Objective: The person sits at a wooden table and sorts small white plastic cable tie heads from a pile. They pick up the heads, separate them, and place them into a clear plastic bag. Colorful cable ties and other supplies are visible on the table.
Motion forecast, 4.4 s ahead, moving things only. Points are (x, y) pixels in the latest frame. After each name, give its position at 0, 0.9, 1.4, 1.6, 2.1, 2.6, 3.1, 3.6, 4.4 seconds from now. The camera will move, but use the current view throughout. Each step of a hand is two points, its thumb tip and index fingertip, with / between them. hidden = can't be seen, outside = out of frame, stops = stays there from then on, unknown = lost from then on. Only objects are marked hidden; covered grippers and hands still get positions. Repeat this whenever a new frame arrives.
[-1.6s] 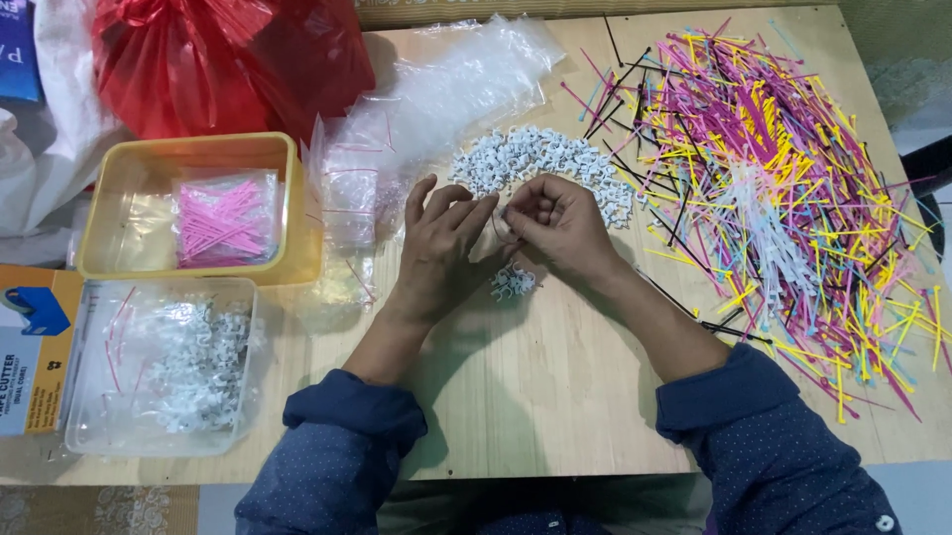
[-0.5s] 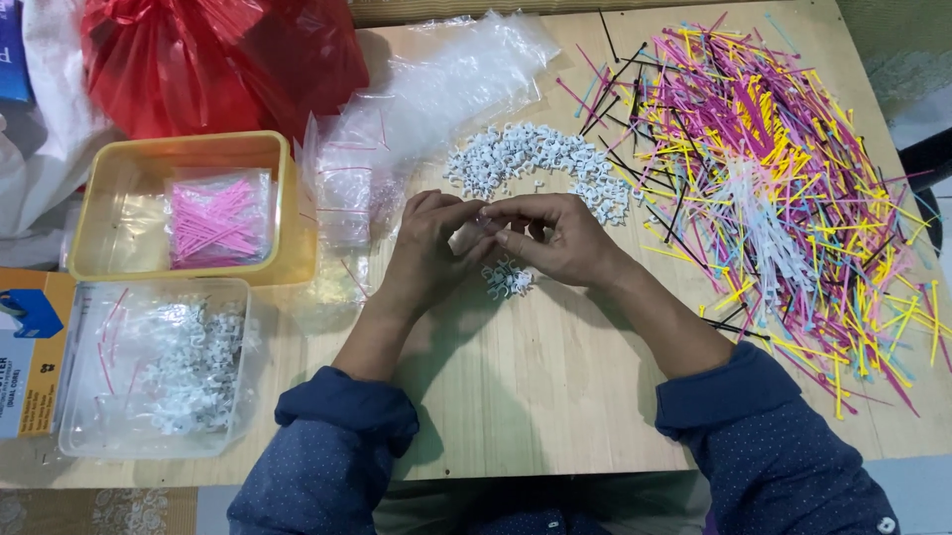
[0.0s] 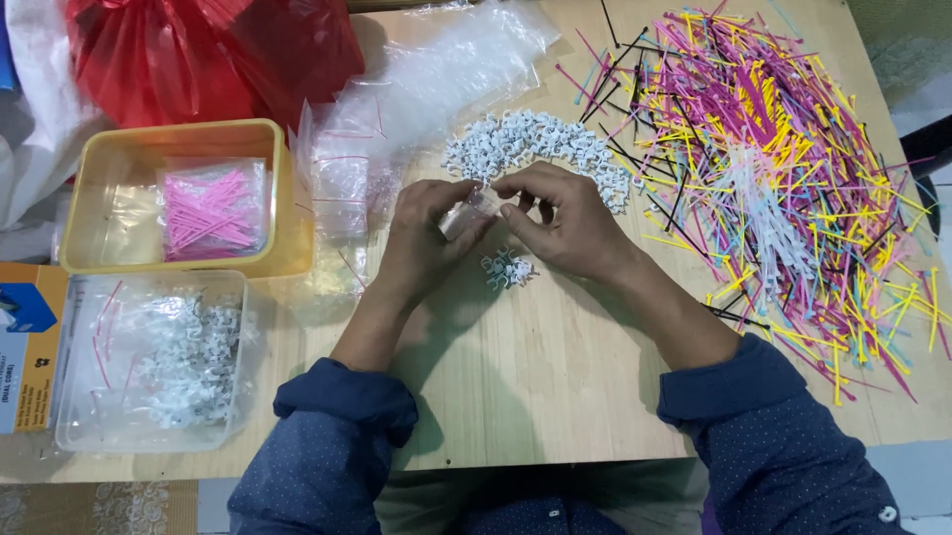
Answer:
small clear zip bag: (469, 214) (479, 232) (451, 216) (466, 220) (466, 227) (479, 232) (485, 237) (474, 224) (471, 225)
bunch of small white plastic clips: (507, 270) (507, 270) (501, 274) (500, 270) (497, 261) (515, 218) (514, 227) (464, 231) (462, 232)
left hand: (486, 222)/(478, 186) (504, 241)/(500, 198) (479, 215)/(468, 178) (487, 233)/(483, 192) (494, 236)/(487, 194) (499, 243)/(498, 197) (512, 247)/(507, 201) (504, 234)/(490, 187) (504, 233)/(489, 189)
right hand: (504, 208)/(489, 185) (502, 232)/(489, 210) (492, 295)/(481, 251) (495, 301)/(488, 280) (510, 273)/(491, 273) (523, 222)/(513, 203) (517, 229)/(502, 208) (525, 241)/(515, 223) (515, 280)/(505, 276)

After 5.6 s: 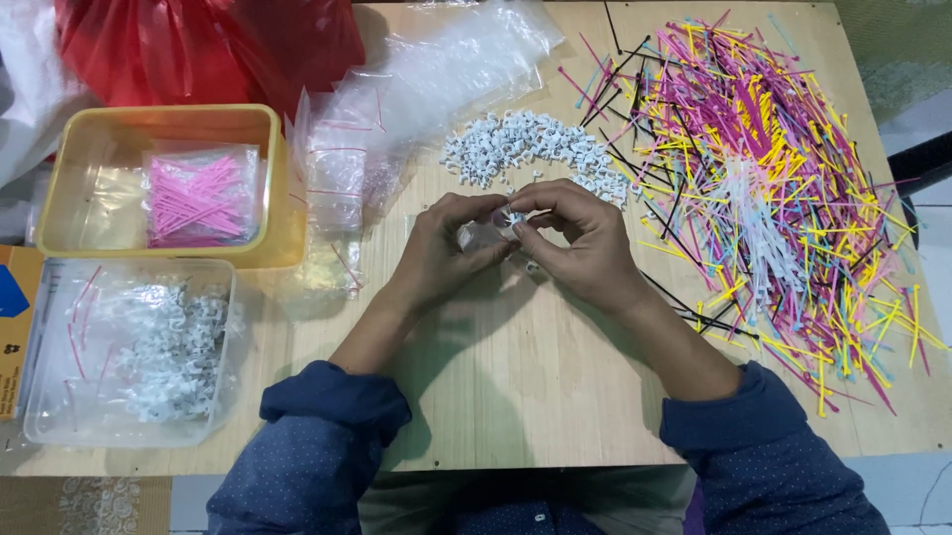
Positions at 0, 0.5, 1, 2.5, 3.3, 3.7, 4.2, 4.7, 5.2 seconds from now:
small clear zip bag: (485, 233) (485, 233) (474, 220) (488, 236) (485, 233) (488, 232) (488, 227) (470, 254) (115, 358)
bunch of small white plastic clips: (497, 229) (495, 230) (468, 226) (494, 234) (478, 236) (479, 236) (476, 247) (472, 259) (123, 365)
left hand: (515, 245)/(508, 198) (517, 247)/(510, 199) (503, 236)/(492, 185) (517, 249)/(511, 202) (515, 242)/(509, 195) (516, 248)/(512, 206) (516, 235)/(480, 172) (450, 241)/(441, 235) (71, 310)/(51, 321)
right hand: (516, 226)/(512, 203) (519, 221)/(509, 207) (497, 271)/(503, 245) (525, 223)/(508, 210) (540, 245)/(541, 229) (536, 205)/(528, 191) (502, 269)/(487, 226) (489, 255)/(479, 224) (217, 357)/(194, 316)

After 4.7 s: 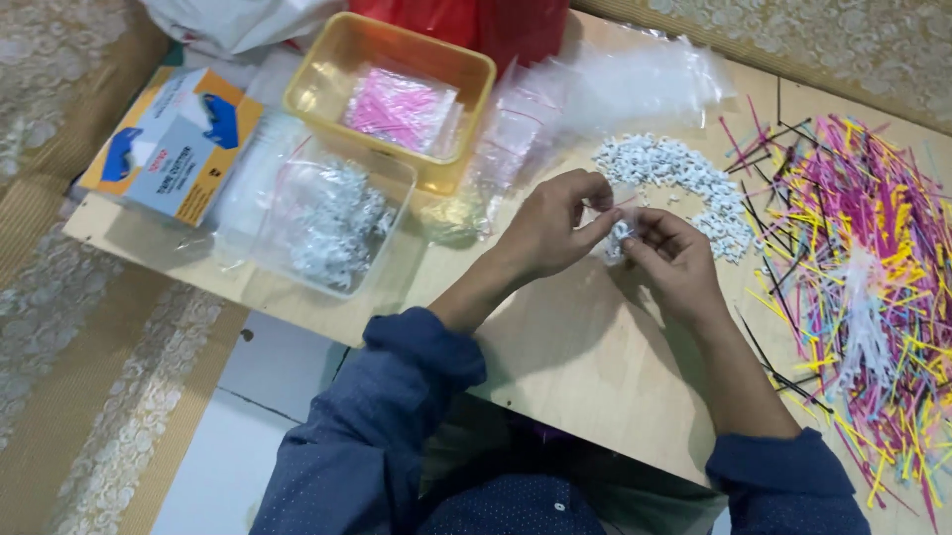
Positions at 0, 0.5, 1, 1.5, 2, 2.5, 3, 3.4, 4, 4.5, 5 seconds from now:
small clear zip bag: (616, 235) (322, 204) hidden hidden hidden hidden hidden hidden hidden hidden hidden
small clear zip bag: hidden (584, 233) (584, 233) (584, 224) hidden hidden hidden (664, 222) stops
bunch of small white plastic clips: (616, 239) (324, 213) hidden hidden hidden hidden hidden hidden hidden hidden hidden
left hand: (613, 215)/(607, 207) (314, 154)/(298, 157) (567, 249)/(576, 213) (579, 260)/(568, 248) (604, 220)/(611, 220) (614, 229)/(626, 224) (616, 245)/(630, 231) (610, 219)/(629, 200) (608, 216)/(624, 211) (613, 230)/(630, 225) (616, 234)/(632, 228)
right hand: (625, 244)/(625, 216) (409, 231)/(401, 194) (660, 239)/(660, 223) (664, 234)/(662, 219) (660, 229)/(653, 222) (650, 231)/(648, 224) (669, 225)/(656, 217) (680, 218)/(665, 209) (678, 217)/(652, 199) (716, 237)/(702, 217) (701, 225)/(695, 219)

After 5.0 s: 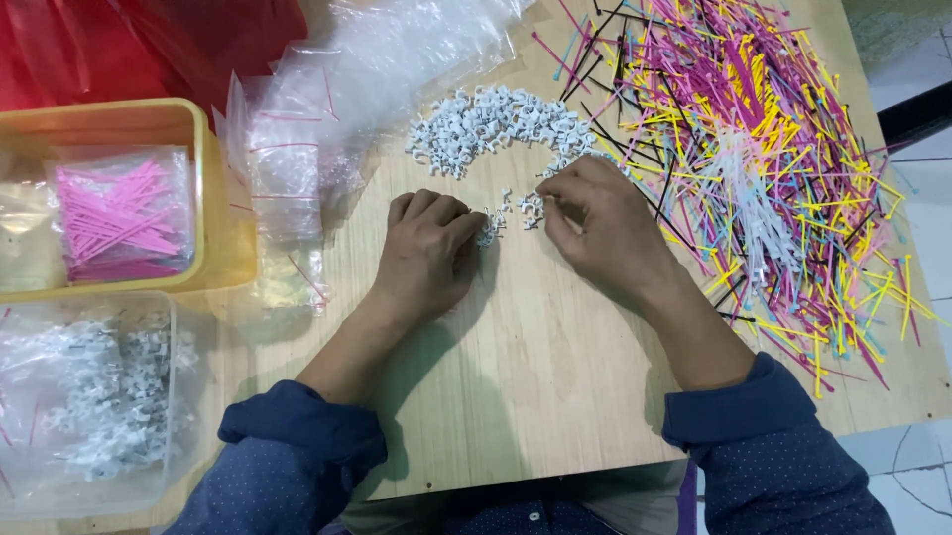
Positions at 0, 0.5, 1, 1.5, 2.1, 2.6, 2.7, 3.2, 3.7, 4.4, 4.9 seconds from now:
left hand: (466, 242)/(481, 226) (471, 236)/(501, 195) (468, 235)/(499, 190) (469, 233)/(500, 189) (476, 234)/(501, 207) (458, 242)/(475, 215) (456, 243)/(474, 215) (469, 245)/(488, 219) (463, 241)/(478, 220) (466, 242)/(488, 207) (465, 238)/(491, 208)
right hand: (547, 202)/(538, 196) (524, 222)/(518, 210) (508, 223)/(508, 217) (508, 229)/(496, 208) (521, 221)/(504, 182) (566, 174)/(555, 157) (566, 189)/(553, 173) (560, 202)/(545, 185) (548, 198)/(534, 186) (554, 196)/(541, 179) (544, 221)/(525, 208)

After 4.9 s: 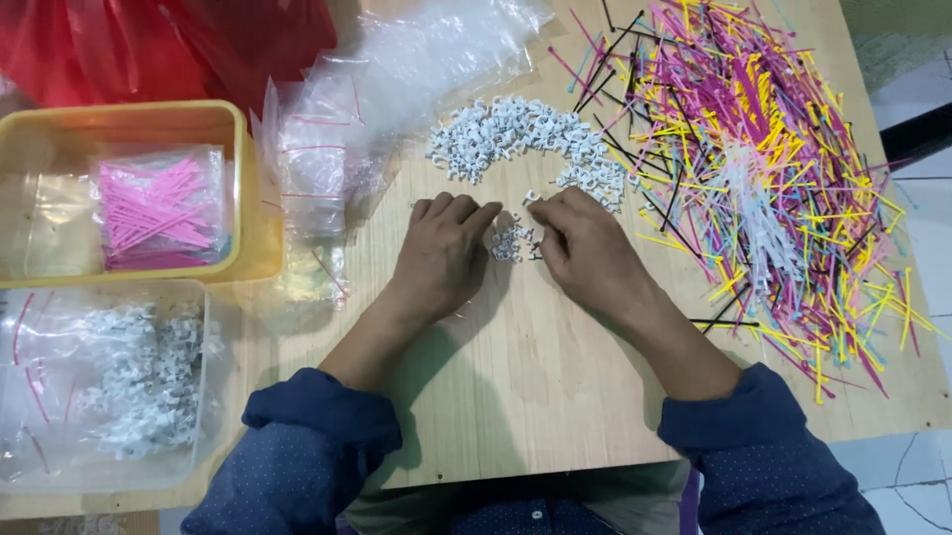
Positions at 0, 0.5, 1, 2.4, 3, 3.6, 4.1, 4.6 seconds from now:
bunch of small white plastic clips: (512, 241) (516, 245) (509, 254) (509, 254) (502, 244) (499, 255) (504, 254) (500, 261)
left hand: (472, 242)/(498, 214) (484, 253)/(505, 226) (459, 234)/(473, 203) (462, 225)/(467, 221) (470, 231)/(473, 223) (465, 225)/(468, 211) (467, 251)/(475, 232) (470, 247)/(474, 236)
right hand: (548, 228)/(530, 215) (621, 183)/(611, 169) (587, 206)/(577, 171) (502, 188)/(487, 180) (510, 210)/(497, 204) (517, 232)/(502, 225) (493, 240)/(489, 227) (492, 251)/(495, 241)

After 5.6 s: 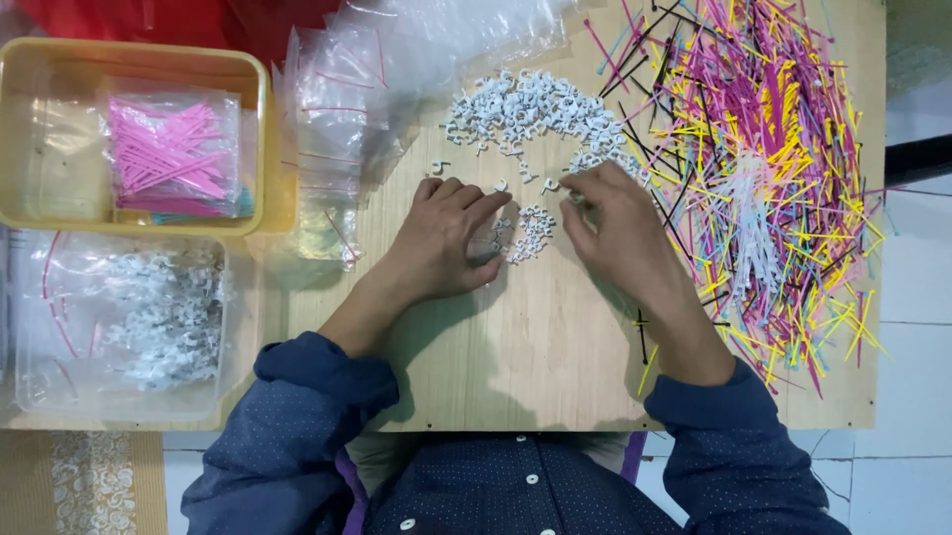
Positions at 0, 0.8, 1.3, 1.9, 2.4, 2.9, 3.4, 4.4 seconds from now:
small clear zip bag: (483, 250) (408, 257) (403, 251) (403, 251) (403, 251) (403, 251) (403, 251) hidden
bunch of small white plastic clips: (527, 233) (527, 244) (533, 253) (531, 262) stops
left hand: (494, 262)/(504, 204) (506, 260)/(520, 220) (507, 278)/(513, 238) (505, 277)/(521, 246) (490, 265)/(516, 238) (462, 179)/(488, 154) (471, 204)/(490, 197) (470, 290)/(470, 218)
right hand: (564, 204)/(560, 186) (548, 260)/(522, 213) (558, 277)/(539, 225) (547, 285)/(532, 241) (546, 289)/(535, 241) (545, 248)/(532, 234) (554, 246)/(538, 224) (527, 285)/(519, 240)

